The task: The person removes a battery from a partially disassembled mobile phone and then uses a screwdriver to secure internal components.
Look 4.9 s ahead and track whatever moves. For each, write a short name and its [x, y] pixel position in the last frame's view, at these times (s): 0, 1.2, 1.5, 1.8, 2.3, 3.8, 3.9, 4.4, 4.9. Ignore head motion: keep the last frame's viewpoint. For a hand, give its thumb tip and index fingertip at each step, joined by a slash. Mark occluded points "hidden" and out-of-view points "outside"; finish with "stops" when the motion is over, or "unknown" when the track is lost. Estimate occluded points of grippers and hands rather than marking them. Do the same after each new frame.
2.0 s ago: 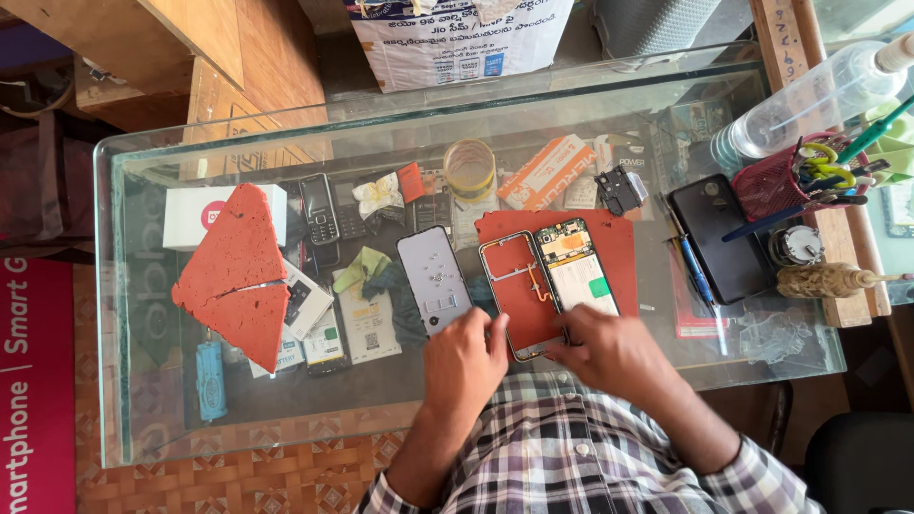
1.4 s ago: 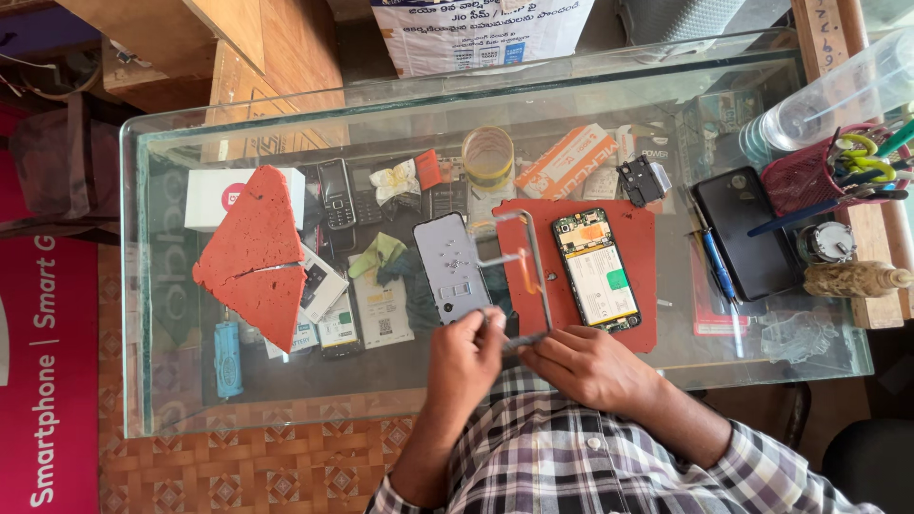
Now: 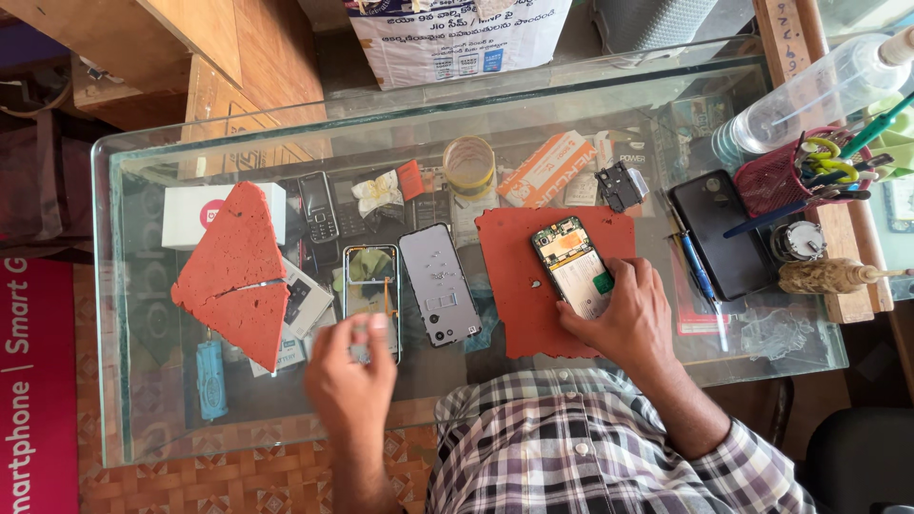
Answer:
opened smartphone body: [576, 271] [566, 306] [565, 304] [551, 296] [549, 284] [557, 282] [557, 283] [562, 288] [562, 289]
white phone battery with green tab: [583, 284] [564, 323] [564, 322] [555, 310] [552, 297] [563, 295] [562, 296] stops
left hand: [378, 319]/[367, 321] [562, 314]/[562, 297] [560, 311]/[565, 290] [545, 297]/[550, 279] [546, 299]/[545, 271] [557, 304]/[554, 282] [556, 304]/[553, 280] [559, 308]/[557, 289] [561, 310]/[557, 284]
right hand: [566, 309]/[610, 264] [589, 291]/[595, 286] [593, 289]/[598, 284] [592, 298]/[592, 274] [574, 310]/[578, 272] [596, 291]/[610, 283] [600, 290]/[612, 282] [587, 289]/[594, 280] [575, 298]/[585, 289]

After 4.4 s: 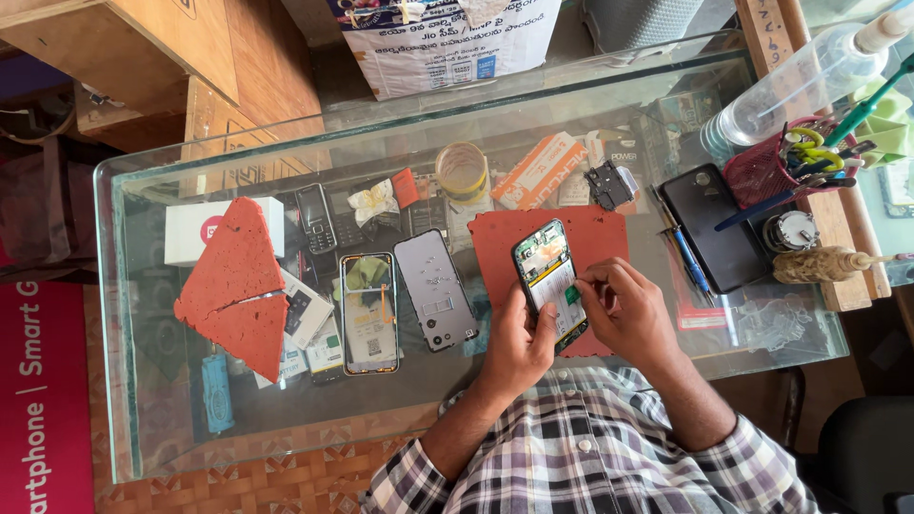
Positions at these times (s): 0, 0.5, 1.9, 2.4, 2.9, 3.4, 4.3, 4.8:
right hand: [579, 285]/[585, 276] [568, 295]/[577, 286] [589, 300]/[590, 283] [592, 276]/[590, 282] [579, 306]/[590, 297] [592, 301]/[596, 308] [584, 313]/[592, 279] [579, 313]/[581, 300]

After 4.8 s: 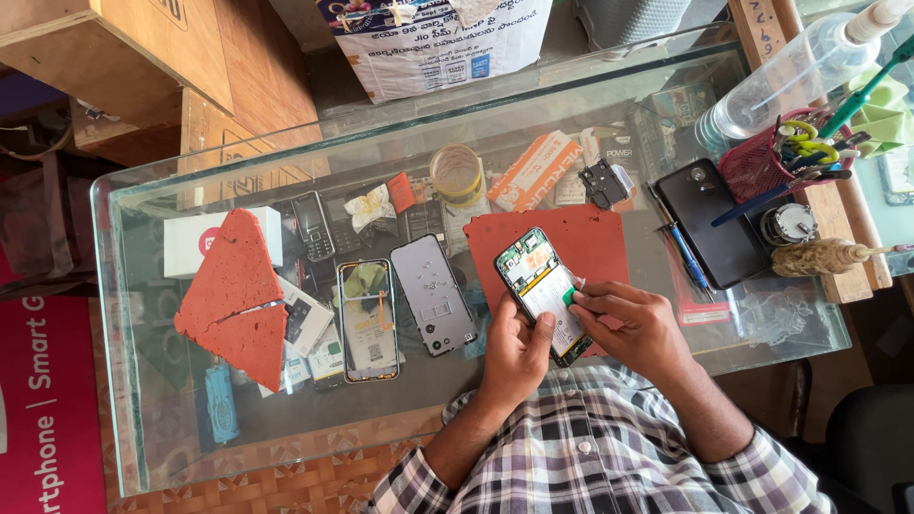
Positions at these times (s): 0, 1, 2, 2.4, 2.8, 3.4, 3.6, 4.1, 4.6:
opened smartphone body: [546, 296] [548, 292] [541, 294] [552, 306] [564, 305] [568, 288] [568, 286] [562, 286] [559, 286]
white phone battery with green tab: [553, 306] [559, 302] [555, 302] [572, 303] [568, 300] [575, 270] [573, 270] [566, 268] [565, 267]
left hand: [551, 316]/[545, 294] [554, 313]/[544, 288] [549, 314]/[537, 288] [539, 321]/[539, 306] [558, 287]/[553, 270] [548, 271]/[551, 264] [548, 273]/[551, 266] [543, 257]/[544, 258] [542, 261]/[547, 260]
right hand: [579, 312]/[580, 300] [595, 288]/[602, 280] [581, 284]/[594, 284] [596, 273]/[603, 270] [575, 280]/[570, 267] [553, 270]/[577, 303] [558, 265]/[568, 294] [563, 269]/[562, 290] [545, 266]/[560, 297]

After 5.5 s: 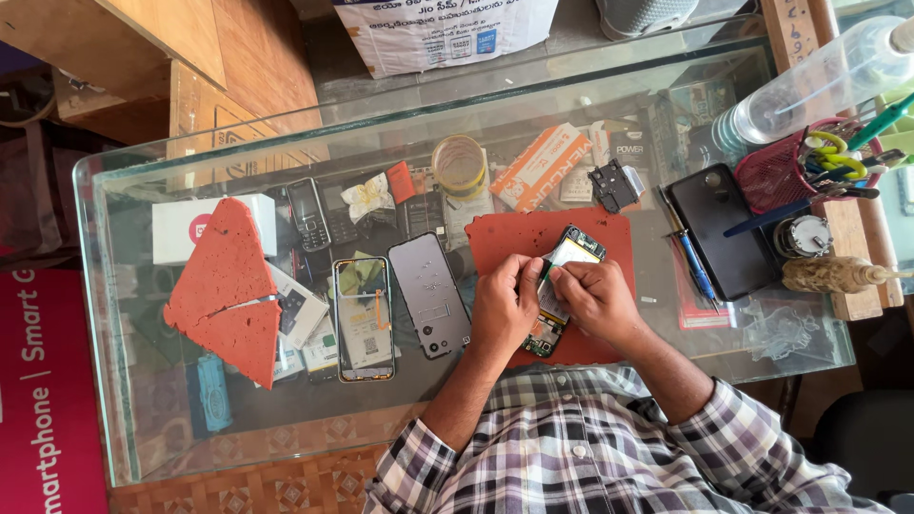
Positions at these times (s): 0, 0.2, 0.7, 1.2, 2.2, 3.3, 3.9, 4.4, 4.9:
white phone battery with green tab: [567, 277] [569, 276] [570, 275] [569, 277] [568, 276] [569, 278] [568, 280] [572, 284] [600, 298]
right hand: [556, 269]/[570, 303] [556, 270]/[568, 303] [556, 270]/[570, 305] [559, 270]/[573, 307] [558, 270]/[573, 305] [559, 271]/[574, 307] [564, 271]/[578, 309] [571, 274]/[582, 310] [633, 301]/[614, 323]

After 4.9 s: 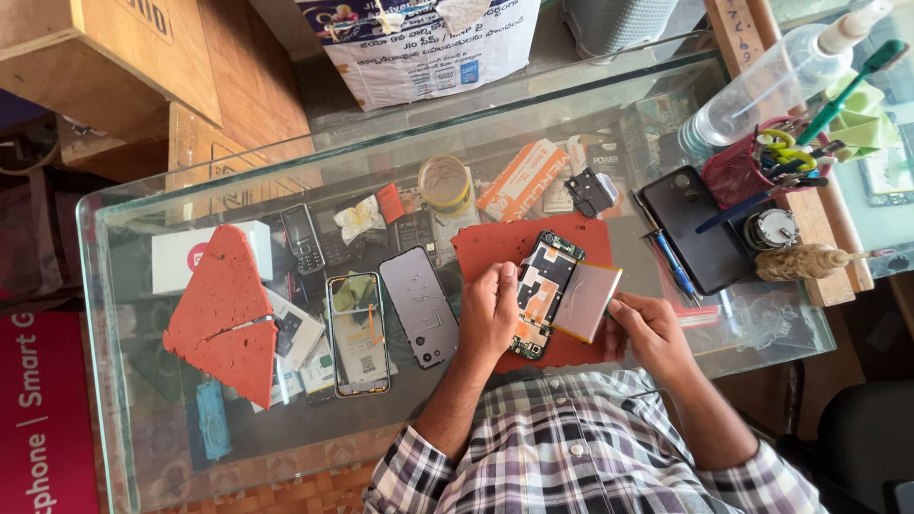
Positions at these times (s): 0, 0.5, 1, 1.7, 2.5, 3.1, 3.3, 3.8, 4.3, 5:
opened smartphone body: [543, 294] [548, 301] [558, 313] [583, 326] [579, 293] [572, 285] stops
white phone battery with green tab: [586, 301] [597, 299] [610, 317] [651, 338] [638, 294] [525, 281] [478, 288] [409, 310] [445, 308] [528, 307]
beige textured pointed figurine: [800, 263] [800, 263] [800, 263] [800, 263] [800, 263] [800, 263] [800, 263] [820, 268] [846, 273] [846, 273]
left hand: [513, 265]/[521, 281] [539, 288]/[534, 272] [541, 294]/[545, 285] [561, 301]/[575, 295] [577, 276]/[579, 248] [519, 288]/[523, 279] [470, 298]/[471, 284] [390, 309]/[401, 302] [437, 316]/[437, 304] [518, 312]/[519, 296]
right hand: [617, 301]/[601, 325] [618, 289]/[626, 281] [634, 294]/[613, 286] [650, 305]/[634, 293] [639, 302]/[658, 295] [583, 337]/[574, 320] [775, 300]/[781, 300] [805, 267]/[854, 267] [750, 267]/[764, 243] [748, 249]/[770, 195]

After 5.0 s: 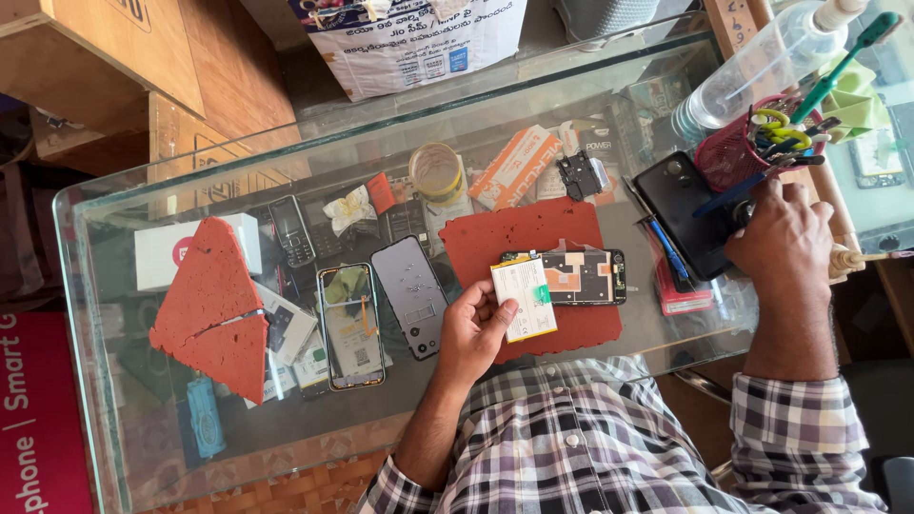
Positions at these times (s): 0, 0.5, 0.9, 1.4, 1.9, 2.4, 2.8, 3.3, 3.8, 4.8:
opened smartphone body: [566, 278] [566, 278] [566, 278] [566, 278] [566, 278] [566, 278] [566, 278] [566, 278] [556, 278] [547, 274]
white phone battery with green tab: [523, 298] [523, 298] [524, 296] [522, 297] [522, 297] [512, 295] [509, 295] [485, 302] [420, 314] [384, 310]
round metal part: [748, 214] [738, 223] [732, 236] [738, 226] [754, 225] [769, 202] [755, 205] stops
black phone case: [688, 214] [667, 226] stops
left hand: [513, 303]/[513, 287] [512, 301]/[514, 286] [514, 301]/[516, 286] [514, 300]/[514, 285] [513, 301]/[515, 286] [501, 298]/[503, 288] [496, 297]/[497, 287] [473, 302]/[472, 290] [408, 320]/[403, 310] [364, 310]/[353, 296]
right hand: [741, 239]/[763, 184] [717, 237]/[740, 188] [750, 236]/[727, 205] [780, 222]/[725, 220] [800, 201]/[748, 203] [755, 218]/[772, 186] [735, 217]/[759, 182] [636, 257]/[662, 215] [557, 317]/[560, 248] [551, 308]/[554, 247]

